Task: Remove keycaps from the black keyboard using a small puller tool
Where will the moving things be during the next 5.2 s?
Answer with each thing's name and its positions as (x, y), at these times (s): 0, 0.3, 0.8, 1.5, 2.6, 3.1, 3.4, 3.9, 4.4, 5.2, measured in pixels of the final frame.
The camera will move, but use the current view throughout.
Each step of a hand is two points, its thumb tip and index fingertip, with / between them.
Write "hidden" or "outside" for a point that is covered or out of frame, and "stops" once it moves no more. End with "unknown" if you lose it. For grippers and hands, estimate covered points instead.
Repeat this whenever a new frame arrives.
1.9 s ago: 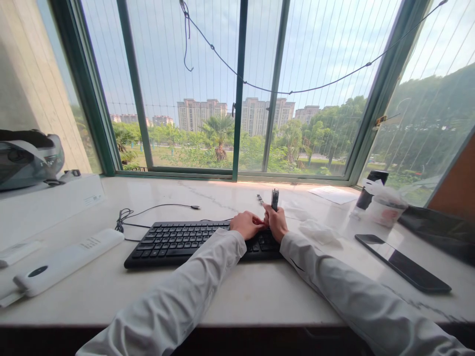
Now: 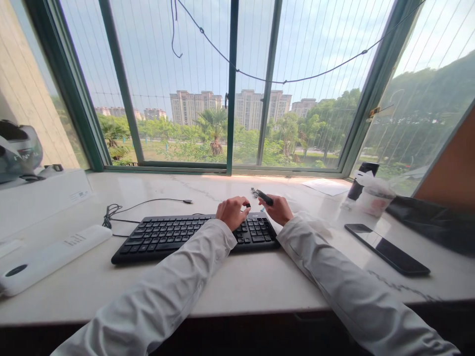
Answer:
dark keycap puller tool: (265, 198) (268, 194) (264, 197) (256, 203) (256, 204) (262, 192) (272, 189) (276, 191) stops
small black keycap: (246, 205) (240, 202) (240, 187) hidden hidden hidden (249, 188) stops
left hand: (249, 208)/(250, 206) (244, 207)/(243, 203) (242, 191)/(239, 188) (249, 189)/(248, 187) (248, 189)/(247, 186) (247, 188)/(247, 185) (251, 203)/(249, 203) (259, 221)/(258, 221) stops
right hand: (260, 199)/(260, 205) (267, 197)/(268, 202) (271, 202)/(269, 203) (268, 208)/(265, 207) (267, 208)/(266, 207) (266, 196)/(266, 195) (267, 191)/(267, 199) (265, 189)/(265, 198) stops

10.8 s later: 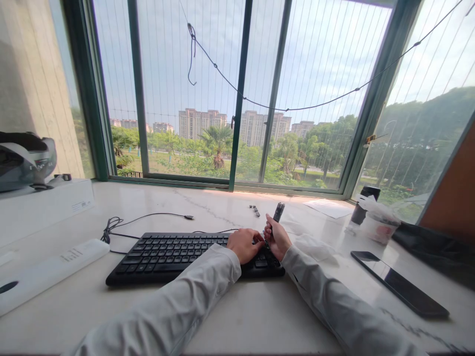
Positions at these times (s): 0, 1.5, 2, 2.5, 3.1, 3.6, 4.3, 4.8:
dark keycap puller tool: (278, 214) (279, 214) (275, 213) (270, 211) (265, 210) (260, 213) stops
left hand: (264, 243)/(263, 243) (261, 237)/(257, 241) (261, 236)/(256, 239) (261, 236)/(256, 239) (259, 237)/(255, 237) (249, 230)/(246, 229) stops
right hand: (265, 212)/(271, 226) (266, 213)/(271, 224) (264, 213)/(269, 223) (260, 211)/(267, 225) (256, 216)/(264, 227) (253, 220)/(257, 230) (255, 220)/(258, 223) (254, 213)/(258, 224)

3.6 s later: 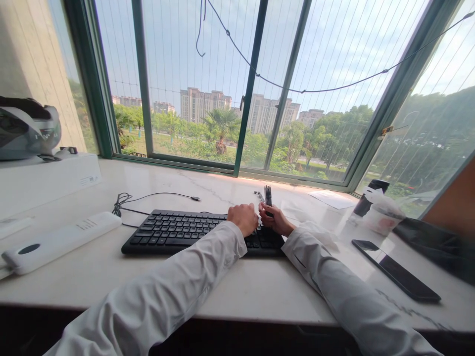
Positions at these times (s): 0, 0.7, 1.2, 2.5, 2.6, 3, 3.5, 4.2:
dark keycap puller tool: (268, 198) (271, 196) (269, 196) (273, 197) (273, 197) (273, 200) (275, 200) (274, 205)
left hand: (255, 213)/(252, 213) (255, 213)/(251, 213) (256, 215)/(252, 215) (262, 222)/(258, 222) (262, 224)/(260, 225) (265, 229)/(264, 227) stops
right hand: (261, 204)/(264, 214) (263, 204)/(265, 207) (262, 198)/(264, 209) (262, 200)/(270, 216) (262, 201)/(270, 218) (261, 204)/(269, 220) (263, 206)/(271, 219) (262, 209)/(269, 223)

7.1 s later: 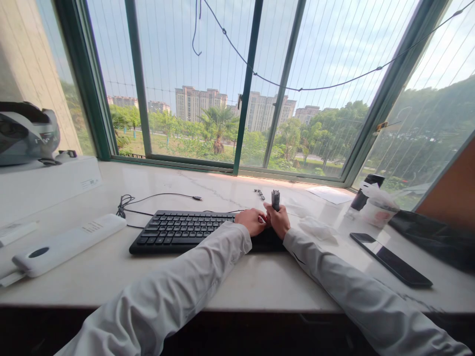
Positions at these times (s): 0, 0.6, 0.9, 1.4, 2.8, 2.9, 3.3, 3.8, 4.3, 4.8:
dark keycap puller tool: (275, 201) (291, 197) (296, 198) (297, 201) (280, 194) (280, 194) (278, 196) (279, 195) (278, 197) (273, 199)
small black keycap: hidden hidden (270, 220) (273, 219) (265, 203) (264, 203) stops
left hand: (267, 225)/(268, 224) (272, 226)/(269, 223) (276, 226)/(272, 217) (278, 223)/(275, 219) (267, 208)/(266, 202) (266, 208)/(264, 202) (265, 209)/(264, 203) (264, 206)/(263, 201) (265, 209)/(263, 204) (260, 206)/(262, 203)
right hand: (265, 203)/(272, 216) (277, 197)/(285, 210) (282, 196)/(288, 210) (284, 195)/(289, 209) (268, 200)/(266, 205) (267, 201)/(264, 206) (266, 202)/(261, 208) (266, 203)/(265, 206) (265, 204)/(263, 209) (267, 206)/(269, 209)

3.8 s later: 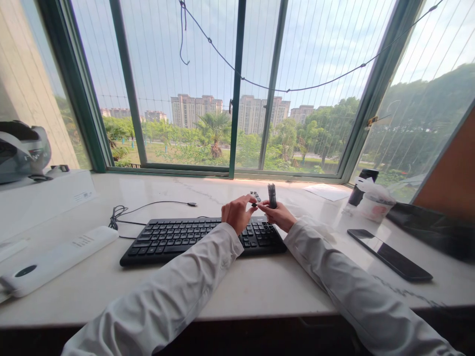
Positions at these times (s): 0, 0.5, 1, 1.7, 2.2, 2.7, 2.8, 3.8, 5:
dark keycap puller tool: (272, 196) (271, 197) (267, 201) (274, 199) (274, 197) (275, 197) (275, 197) (275, 198) (289, 192)
small black keycap: (254, 204) (255, 207) (254, 204) (251, 192) (252, 194) (252, 193) (252, 194) (252, 194) (258, 195)
left hand: (257, 208)/(256, 203) (258, 210)/(256, 206) (254, 208)/(256, 205) (251, 192)/(251, 193) (252, 196)/(251, 195) (253, 195)/(251, 195) (253, 195)/(251, 195) (252, 195)/(250, 194) (267, 249)/(263, 213)
right hand: (258, 205)/(259, 208) (258, 206)/(258, 211) (261, 207)/(263, 211) (278, 205)/(278, 205) (281, 204)/(279, 203) (281, 204)/(280, 203) (281, 204)/(280, 203) (281, 205)/(280, 204) (281, 189)/(278, 198)

